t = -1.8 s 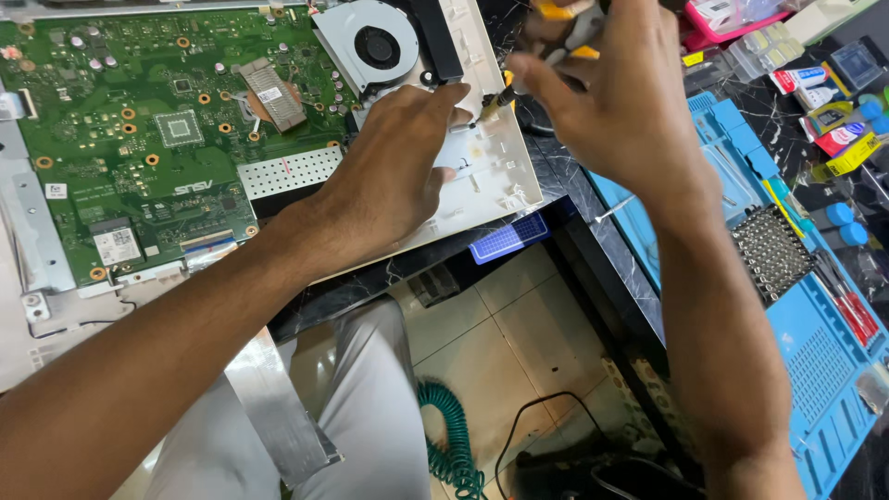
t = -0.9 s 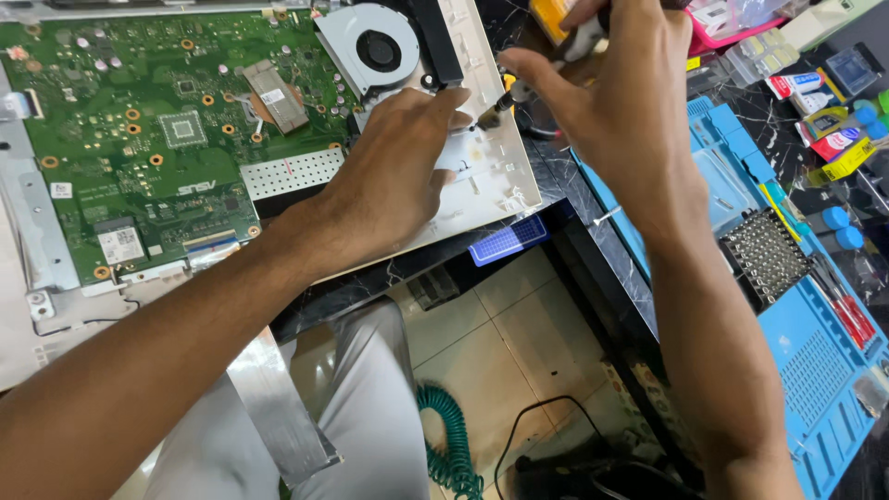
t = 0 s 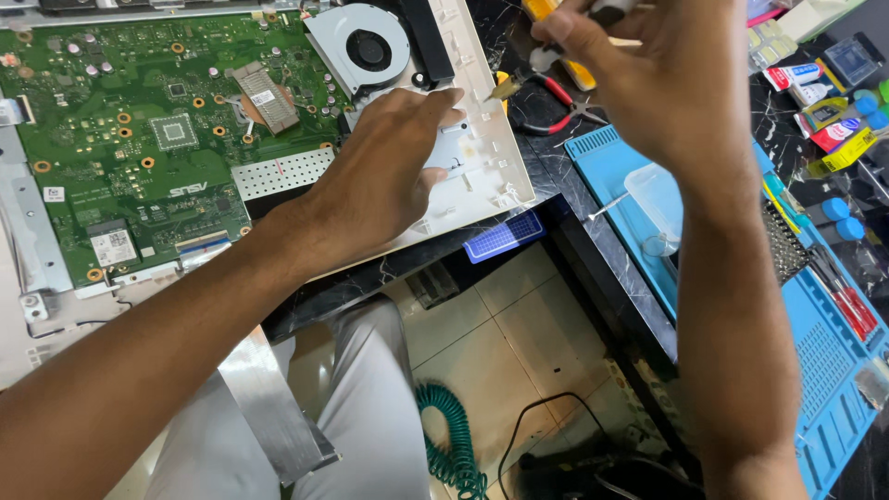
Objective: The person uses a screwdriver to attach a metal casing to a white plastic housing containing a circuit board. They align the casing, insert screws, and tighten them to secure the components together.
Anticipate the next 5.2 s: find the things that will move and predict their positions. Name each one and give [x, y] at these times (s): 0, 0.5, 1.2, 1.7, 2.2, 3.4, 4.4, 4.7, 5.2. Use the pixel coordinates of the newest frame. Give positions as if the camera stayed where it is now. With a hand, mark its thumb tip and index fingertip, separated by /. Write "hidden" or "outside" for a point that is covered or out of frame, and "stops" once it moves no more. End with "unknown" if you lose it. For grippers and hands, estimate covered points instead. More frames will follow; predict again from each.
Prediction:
grey and black screwdriver with yellow collar: [581, 33] [612, 37] [670, 44] [155, 259] outside hidden outside outside outside
grey metal casing with vent holes: hidden hidden hidden outside outside outside [346, 37] [364, 42] [305, 27]
left hand: [437, 179]/[457, 97] [448, 165]/[457, 76] [457, 159]/[458, 80] [88, 273]/[113, 288] unknown

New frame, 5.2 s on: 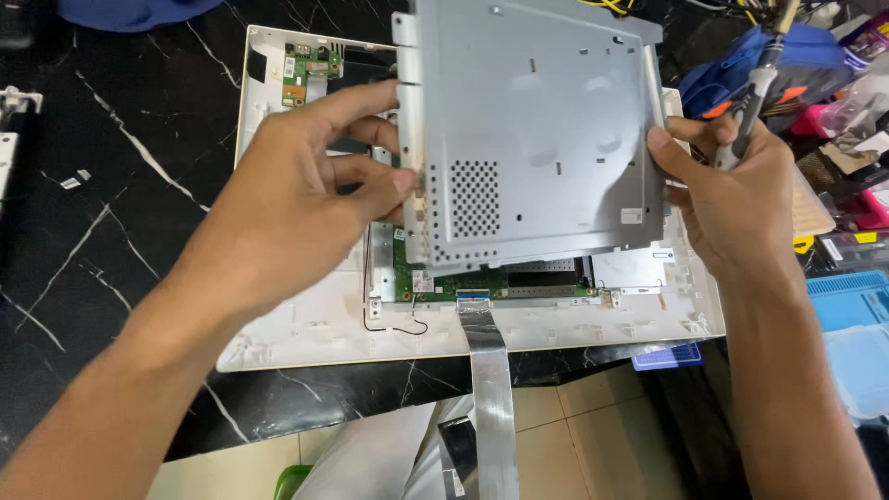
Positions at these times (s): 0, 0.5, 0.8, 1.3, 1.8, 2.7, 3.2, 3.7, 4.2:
grey and black screwdriver with yellow collar: [760, 83] [682, 133] [666, 157] [662, 158] [678, 152] [656, 147] [672, 154] [657, 167] [655, 173]
grey metal casing with vent holes: [533, 139] [501, 205] [501, 206] [494, 207] [463, 219] [425, 212] [410, 210] [413, 211] [444, 216]
left hand: [413, 186]/[422, 93] [383, 232]/[394, 216] [386, 230]/[400, 194] [444, 296]/[400, 201] [436, 313]/[379, 205] [416, 315]/[368, 213] [413, 312]/[385, 228] [415, 307]/[377, 216] [423, 308]/[389, 210]
right hand: [656, 133]/[716, 148] [604, 193]/[668, 197] [603, 214]/[661, 216] [598, 212]/[656, 216] [594, 205]/[661, 213] [610, 217]/[670, 203] [629, 208]/[680, 213] [607, 223]/[673, 223] [607, 223]/[671, 226]

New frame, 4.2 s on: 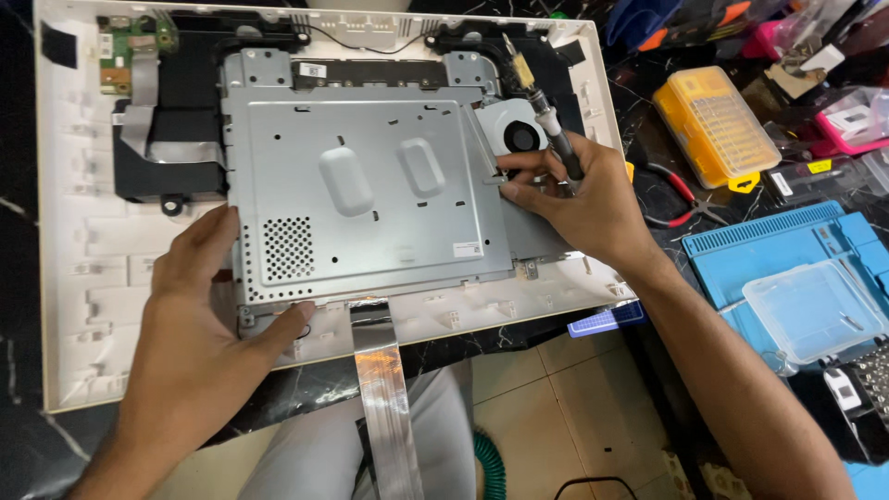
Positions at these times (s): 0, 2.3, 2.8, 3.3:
grey and black screwdriver with yellow collar: [550, 124] [575, 114] [570, 112] [577, 109]
grey metal casing with vent holes: [368, 192] [369, 180] [368, 175] [355, 220]
right hand: [509, 186]/[572, 183] [533, 182]/[591, 170] [534, 175]/[590, 172] [540, 163]/[590, 170]

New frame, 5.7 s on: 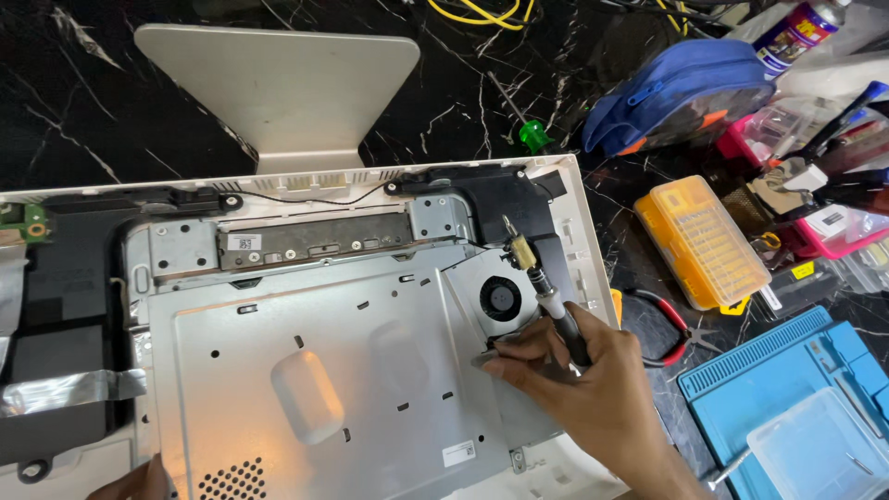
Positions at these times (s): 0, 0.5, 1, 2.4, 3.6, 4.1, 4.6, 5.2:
grey and black screwdriver with yellow collar: [553, 304] [605, 265] [547, 268] [537, 265] [525, 278] [520, 274] [509, 270] [512, 273]
grey metal casing with vent holes: [326, 389] [313, 392] [304, 394] [336, 378] [315, 384] [319, 383] [325, 378] [320, 368]
right hand: [488, 365]/[504, 351] [540, 309]/[570, 336] [473, 362]/[524, 241] [475, 344]/[511, 254] [476, 349]/[509, 262] [469, 352]/[504, 255] [475, 371]/[515, 307] [503, 391]/[510, 254]

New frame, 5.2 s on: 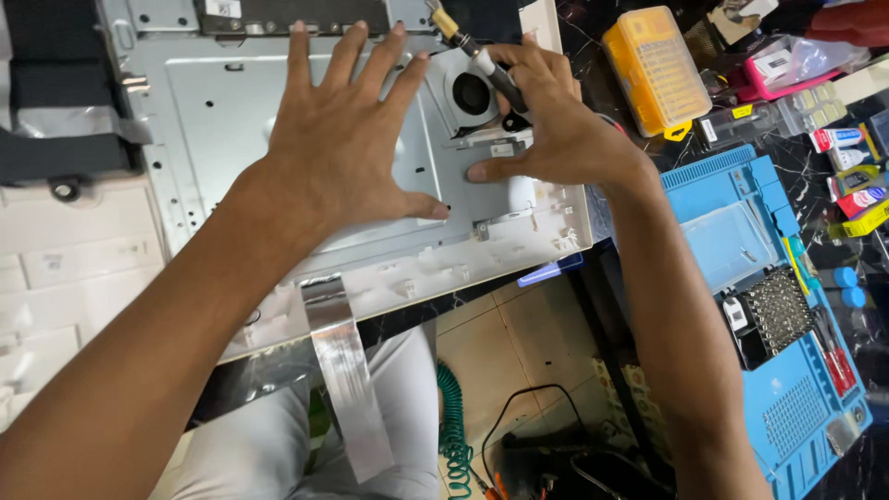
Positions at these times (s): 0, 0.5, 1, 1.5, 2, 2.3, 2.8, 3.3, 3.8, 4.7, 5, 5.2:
grey and black screwdriver with yellow collar: [485, 64] [493, 8] [496, 15] [482, 34] [463, 50] [465, 54] [461, 59] [533, 25] [447, 189] [416, 245] [399, 254] [397, 259]
left hand: [447, 220]/[424, 56] [445, 234]/[423, 67] [453, 235]/[430, 61] [453, 230]/[432, 69] [464, 223]/[438, 61] [460, 223]/[434, 64] [459, 227]/[437, 62] [433, 141]/outside [315, 169]/[306, 102] [287, 206]/[305, 198] [247, 214]/[274, 200] [235, 228]/[263, 201]
right hand: [474, 179]/[483, 49] [457, 130]/[493, 65] [459, 136]/[509, 60] [442, 168]/[502, 93] [431, 190]/[486, 65] [430, 182]/[492, 60] [430, 184]/[488, 58] [512, 67]/[538, 86] [460, 199]/[472, 239] [435, 242]/[446, 307] [419, 247]/[436, 317] [413, 244]/[429, 319]

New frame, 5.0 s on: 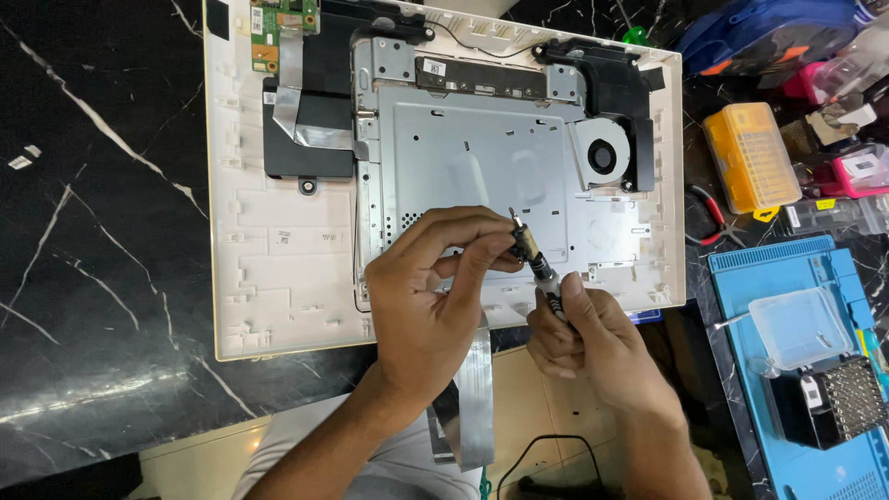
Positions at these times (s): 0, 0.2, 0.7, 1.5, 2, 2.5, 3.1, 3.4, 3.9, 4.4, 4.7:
grey and black screwdriver with yellow collar: [547, 282] [549, 286] [518, 262] [503, 288] [487, 288] [482, 289] [480, 241] [529, 279] [497, 293] [488, 294] [466, 302]
small screw: hidden hidden hidden [436, 235] [409, 236] [404, 247] [358, 238] [406, 295] hidden hidden hidden
left hand: [497, 236]/[509, 228] [492, 245]/[510, 229] [473, 237]/[479, 209] [417, 238]/[418, 225] [403, 238]/[409, 229] [398, 253]/[402, 241] [357, 252]/[360, 231] [419, 325]/[420, 249] [385, 294]/[425, 269] [386, 295]/[425, 267] [377, 291]/[425, 270]
right hand: [570, 279]/[568, 339] [569, 276]/[567, 339] [541, 264]/[545, 323] [515, 292]/[534, 338] [495, 292]/[515, 334] [494, 288]/[492, 331] [515, 250]/[536, 239] [556, 276]/[608, 245] [509, 297]/[540, 267] [496, 301]/[510, 268] [472, 316]/[488, 313]

